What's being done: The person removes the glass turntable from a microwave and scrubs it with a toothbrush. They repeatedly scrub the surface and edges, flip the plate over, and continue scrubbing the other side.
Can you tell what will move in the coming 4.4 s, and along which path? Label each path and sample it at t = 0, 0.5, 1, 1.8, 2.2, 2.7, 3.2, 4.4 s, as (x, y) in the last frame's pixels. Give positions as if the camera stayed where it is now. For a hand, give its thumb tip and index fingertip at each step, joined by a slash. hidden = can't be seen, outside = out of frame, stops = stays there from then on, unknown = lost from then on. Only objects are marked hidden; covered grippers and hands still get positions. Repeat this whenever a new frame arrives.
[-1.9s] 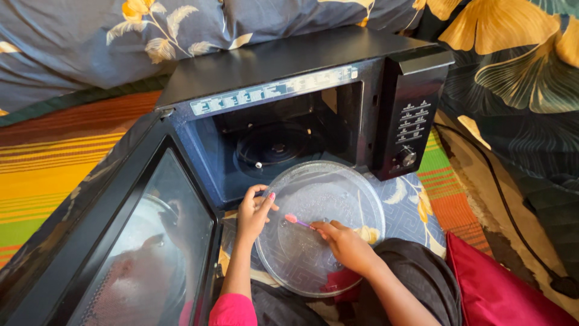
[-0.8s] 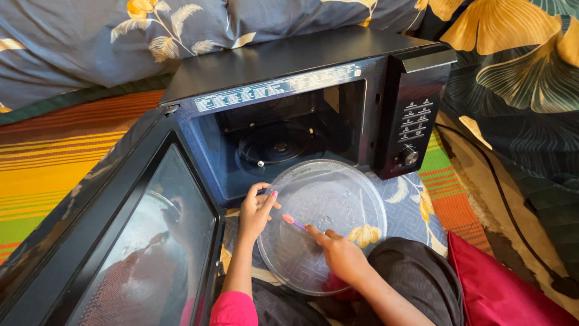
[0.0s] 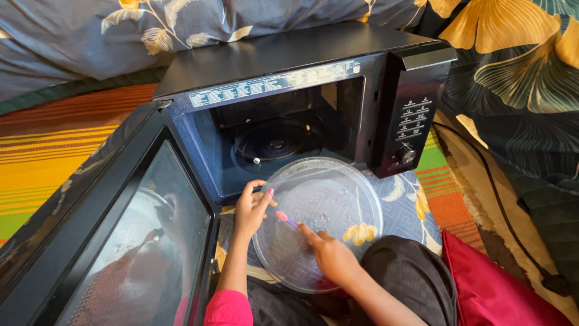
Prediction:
pink and purple toothbrush: (301, 229) (324, 209) (314, 224) (312, 219) (305, 230) (302, 240) (302, 230) (309, 229)
right hand: (319, 248)/(303, 224) (335, 230)/(324, 203) (335, 244)/(311, 219) (330, 236)/(311, 214) (320, 245)/(302, 225) (316, 250)/(298, 236) (319, 243)/(299, 224) (321, 240)/(307, 227)

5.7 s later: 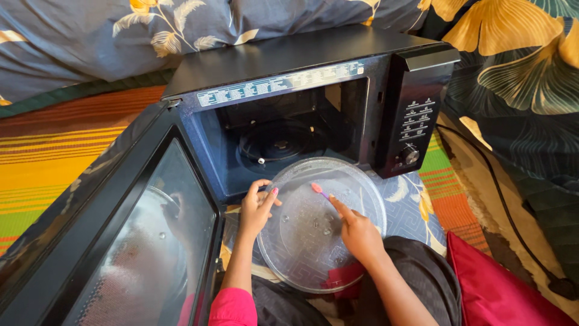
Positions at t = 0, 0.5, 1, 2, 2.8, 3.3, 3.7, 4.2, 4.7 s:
pink and purple toothbrush: (332, 201) (309, 221) (344, 206) (289, 251) (317, 216) (339, 215) (315, 231) (347, 206) (317, 228)
left hand: (276, 191)/(271, 184) (268, 196)/(263, 190) (268, 199)/(260, 198) (286, 237)/(263, 223) (281, 235)/(254, 225) (254, 228)/(252, 219) (273, 227)/(254, 219) (276, 228)/(253, 220) (278, 228)/(256, 219)
right hand: (345, 219)/(332, 197) (321, 239)/(307, 216) (358, 222)/(344, 202) (290, 290)/(295, 247) (318, 231)/(327, 219) (348, 217)/(352, 223) (322, 235)/(329, 237) (353, 211)/(359, 217) (323, 233)/(334, 236)

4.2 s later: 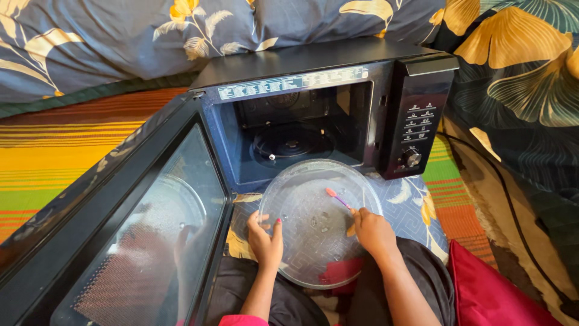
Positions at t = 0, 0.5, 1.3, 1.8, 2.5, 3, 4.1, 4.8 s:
round glass turntable plate: (320, 224) (323, 225) (323, 224) (323, 224) (323, 224) (322, 223) (328, 225) (338, 244)
pink and purple toothbrush: (348, 206) (318, 225) (325, 229) (350, 212) (332, 221) (385, 196) (410, 190) (378, 218)
left hand: (279, 221)/(258, 211) (281, 221)/(261, 211) (282, 222)/(261, 211) (280, 222)/(261, 210) (281, 221)/(261, 211) (280, 222)/(261, 208) (256, 242)/(262, 214) (287, 281)/(289, 236)
right hand: (354, 211)/(360, 219) (324, 231)/(334, 235) (331, 234)/(338, 236) (355, 218)/(356, 221) (341, 227)/(335, 231) (372, 206)/(389, 202) (375, 211)/(399, 203) (354, 257)/(388, 231)

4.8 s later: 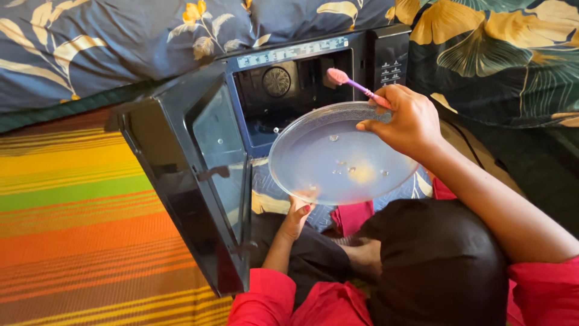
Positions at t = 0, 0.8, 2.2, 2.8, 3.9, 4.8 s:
round glass turntable plate: (345, 153) (393, 172) (432, 192) (344, 158) (330, 106) (335, 110)
pink and purple toothbrush: (371, 94) (488, 130) hidden (408, 107) (383, 61) (348, 90)
left hand: (307, 208)/(301, 184) (334, 224)/(316, 192) (319, 238)/(303, 208) (305, 203)/(288, 193) (333, 87)/(312, 74) (341, 96)/(316, 89)
right hand: (360, 128)/(378, 103) (442, 153)/(472, 139) (498, 165)/(526, 160) (381, 133)/(394, 121) (379, 73)/(384, 46) (358, 114)/(352, 85)

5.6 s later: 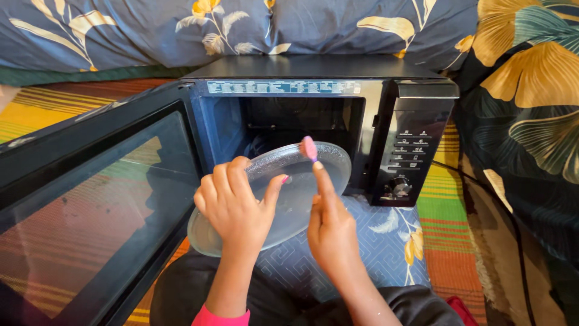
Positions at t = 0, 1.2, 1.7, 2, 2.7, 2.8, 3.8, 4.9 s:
round glass turntable plate: (270, 198) (258, 212) (260, 215) (265, 207) (259, 247) (258, 251) (281, 263) (273, 253)
pink and purple toothbrush: (317, 168) (304, 180) (322, 173) (324, 185) (331, 200) (328, 201) (341, 197) (240, 269)
left hand: (286, 172)/(244, 162) (243, 219)/(222, 194) (241, 239)/(234, 199) (240, 239)/(235, 203) (152, 283)/(169, 267) (146, 287)/(160, 271) (200, 271)/(225, 247) (210, 263)/(223, 245)
right hand: (317, 202)/(323, 165) (298, 202)/(310, 176) (314, 192)/(327, 167) (320, 187)/(320, 179) (329, 195)/(325, 205) (324, 195)/(325, 207) (336, 217)/(336, 211) (253, 287)/(235, 265)

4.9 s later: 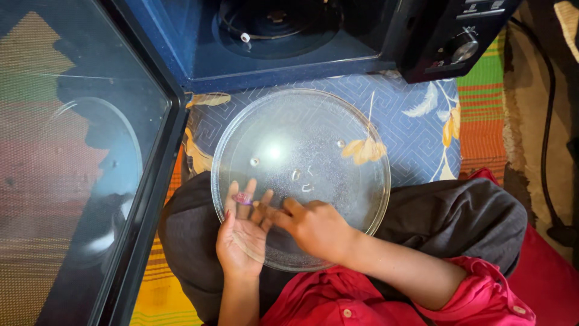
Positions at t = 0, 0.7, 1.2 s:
pink and purple toothbrush: (269, 210) (314, 150) (325, 150)
right hand: (290, 225)/(263, 207) (328, 165)/(311, 141) (337, 165)/(315, 138)

